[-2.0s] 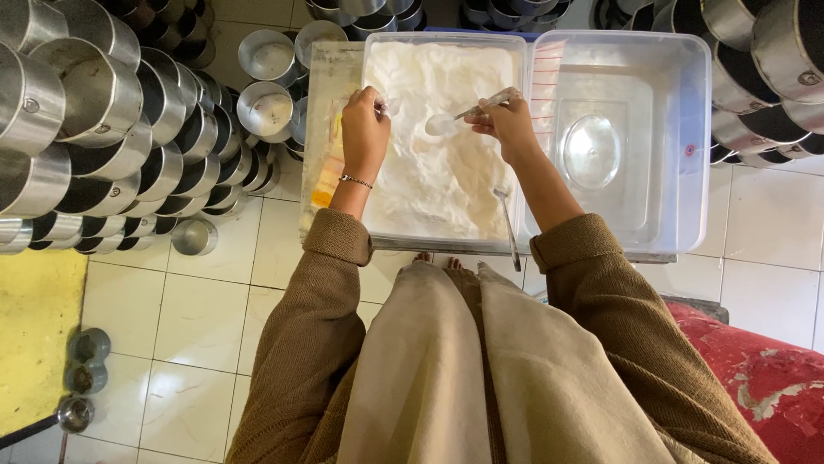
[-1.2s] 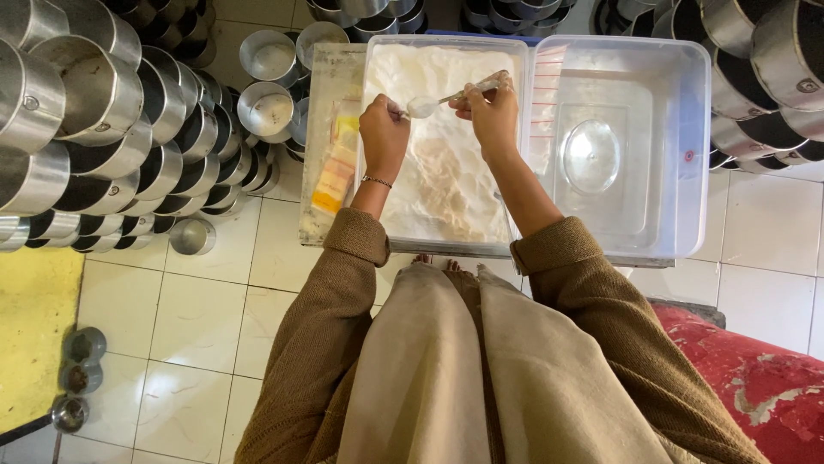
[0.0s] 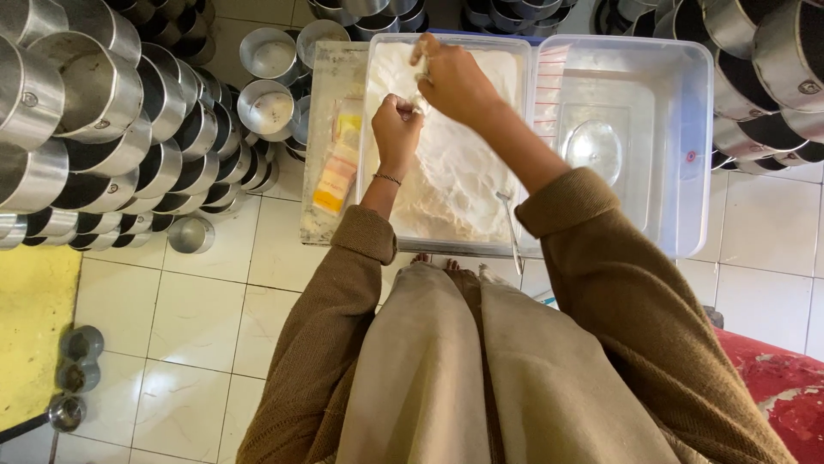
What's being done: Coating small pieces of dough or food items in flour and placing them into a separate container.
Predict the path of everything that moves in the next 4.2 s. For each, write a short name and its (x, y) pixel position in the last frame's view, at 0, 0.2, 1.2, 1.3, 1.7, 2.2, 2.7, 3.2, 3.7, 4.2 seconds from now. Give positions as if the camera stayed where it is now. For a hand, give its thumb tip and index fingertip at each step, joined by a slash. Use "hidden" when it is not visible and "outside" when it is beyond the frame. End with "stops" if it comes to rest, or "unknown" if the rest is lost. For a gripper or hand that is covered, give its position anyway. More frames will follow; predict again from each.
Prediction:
small metal spoon: (422, 85) (426, 84) (483, 140) (482, 149) (479, 141) stops
small clear zip bag with white powder: (412, 108) (414, 107) (398, 96) (403, 97) (415, 101) (437, 76) (436, 67) (429, 102) (437, 112) (442, 109)
left hand: (418, 107)/(409, 108) (419, 107)/(412, 106) (394, 98)/(398, 85) (397, 102)/(401, 88) (405, 99)/(406, 91) (392, 88)/(396, 67) (416, 93)/(413, 59) (413, 105)/(421, 72) (423, 114)/(423, 98) (415, 109)/(419, 95)
right hand: (425, 74)/(425, 52) (413, 66)/(426, 66) (461, 111)/(474, 123) (463, 127)/(470, 135) (427, 99)/(429, 86) (442, 69)/(437, 68) (442, 64)/(439, 59) (441, 97)/(439, 95) (454, 79)/(450, 86) (458, 82)/(459, 82)

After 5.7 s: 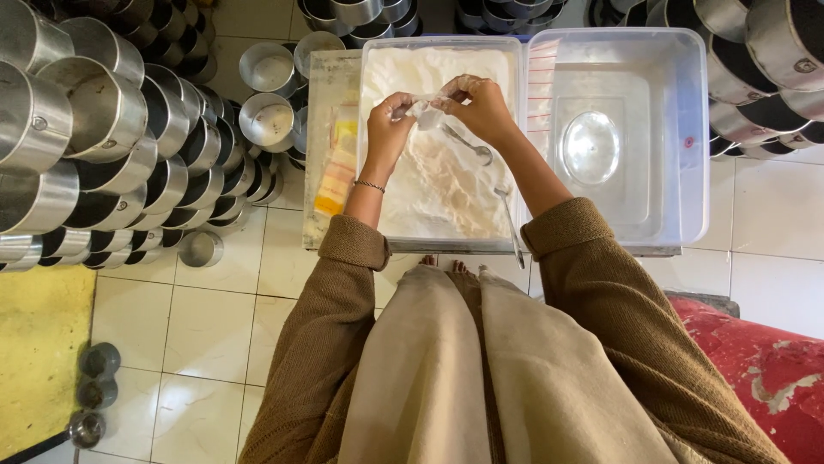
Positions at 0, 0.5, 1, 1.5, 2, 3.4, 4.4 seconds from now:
small clear zip bag with white powder: (427, 113) (426, 114) (425, 110) (427, 113) (495, 109) hidden hidden
left hand: (419, 110)/(418, 104) (416, 118)/(417, 103) (417, 109)/(416, 99) (421, 106)/(418, 103) (409, 119)/(413, 102) (333, 175)/(313, 153) (331, 143)/(329, 144)
right hand: (436, 104)/(442, 99) (434, 106)/(441, 103) (439, 100)/(445, 97) (438, 101)/(443, 99) (501, 105)/(506, 105) (511, 133)/(509, 127) (528, 152)/(526, 149)

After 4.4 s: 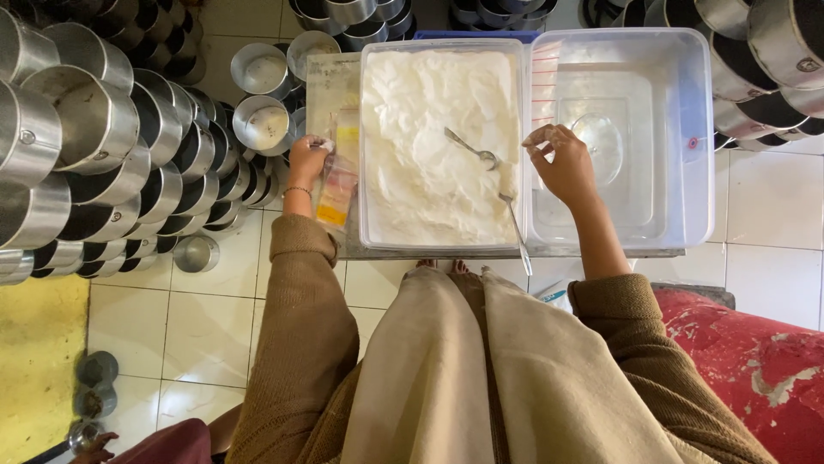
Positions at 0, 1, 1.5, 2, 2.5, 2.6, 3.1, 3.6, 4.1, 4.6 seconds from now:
small empty clear zip bag: (327, 150) (340, 146) (336, 145) (321, 142) (324, 135) (328, 142) (339, 138) (349, 138) (400, 128) (423, 131)
left hand: (331, 142)/(328, 142) (354, 148)/(332, 127) (337, 144)/(319, 127) (316, 138)/(316, 137) (313, 130)/(307, 128) (315, 136)/(315, 132) (326, 141)/(314, 133) (338, 148)/(335, 123) (401, 129)/(393, 118) (426, 130)/(420, 128)
right hand: (531, 149)/(529, 145) (525, 150)/(523, 147) (532, 158)/(528, 152) (518, 153)/(515, 147) (423, 169)/(424, 167) (389, 159)/(394, 150) (361, 129)/(366, 130) (359, 130)/(361, 134) (406, 127)/(409, 107) (438, 133)/(433, 106)

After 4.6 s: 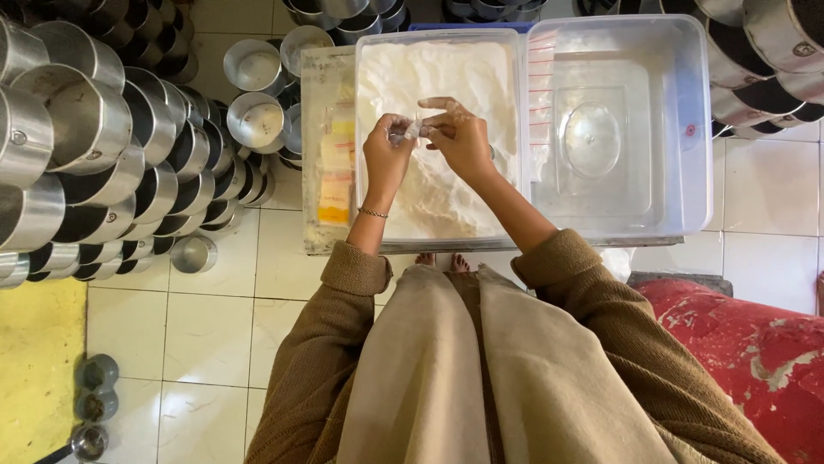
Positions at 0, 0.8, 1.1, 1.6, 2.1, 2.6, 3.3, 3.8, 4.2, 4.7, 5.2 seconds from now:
left hand: (416, 129)/(410, 127) (419, 128)/(418, 125) (419, 128)/(418, 125) (421, 133)/(418, 127) (419, 130)/(421, 126) (426, 140)/(425, 129) (421, 135)/(425, 134) (415, 130)/(420, 124) (416, 129)/(421, 126) stops
right hand: (428, 132)/(422, 105) (427, 136)/(432, 119) (429, 134)/(429, 124) (432, 132)/(429, 128) (433, 136)/(432, 132) (433, 133)/(433, 129) (432, 130)/(430, 129) (430, 132)/(429, 123) (428, 136)/(432, 124) stops

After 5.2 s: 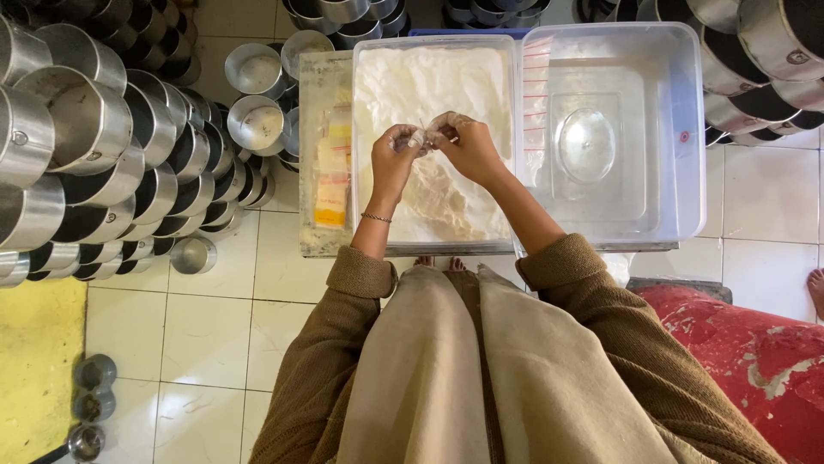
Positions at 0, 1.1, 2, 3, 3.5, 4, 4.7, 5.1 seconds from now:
small empty clear zip bag: (418, 138) (418, 139) (420, 142) (424, 140) (420, 134) (411, 116) stops
left hand: (420, 137)/(422, 133) (421, 136)/(423, 133) (423, 146)/(423, 129) (424, 138)/(420, 133) (427, 134)/(422, 129) (413, 114)/(410, 112) stops
right hand: (435, 136)/(435, 131) (432, 142)/(436, 133) (436, 134)/(434, 131) (429, 134)/(434, 133) (428, 131)/(437, 127) (418, 110)/(426, 110) stops

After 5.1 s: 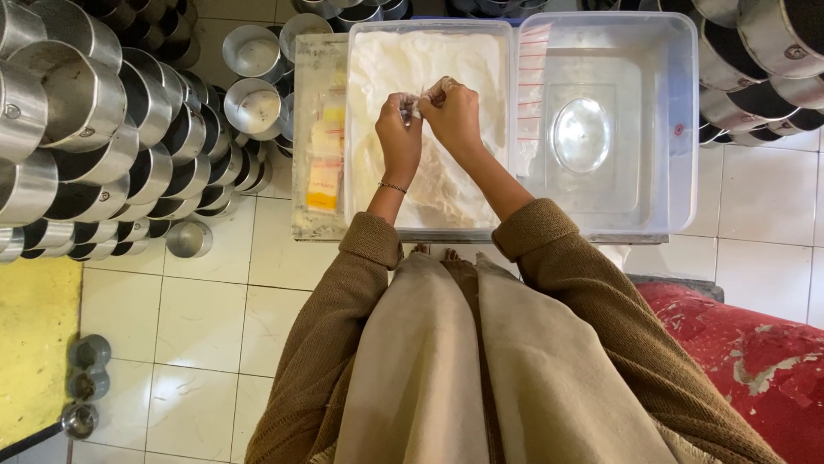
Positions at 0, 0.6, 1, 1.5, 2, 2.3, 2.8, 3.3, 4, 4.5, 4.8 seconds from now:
small metal spoon: hidden hidden hidden (477, 139) (477, 139) (477, 139) (477, 139) (477, 139) (477, 139) (463, 135) (446, 117)
small empty clear zip bag: (415, 106) (416, 107) (416, 107) (415, 106) (414, 105) (418, 103) (422, 104) (432, 107) (430, 113) (400, 112) (395, 115)
left hand: (419, 105)/(413, 101) (416, 103)/(416, 98) (418, 104)/(416, 102) (414, 104)/(413, 101) (415, 106)/(413, 102) (418, 106)/(413, 100) (417, 111)/(413, 94) (427, 107)/(423, 76) (429, 118)/(431, 101) (412, 110)/(402, 111) (401, 109)/(397, 111)
right hand: (424, 100)/(431, 101) (430, 95)/(432, 94) (427, 99)/(428, 99) (423, 95)/(427, 99) (422, 99)/(427, 99) (426, 99)/(430, 99) (429, 99)/(442, 73) (441, 99)/(457, 75) (441, 115)/(450, 97) (452, 111)/(455, 108) (447, 121)/(456, 120)

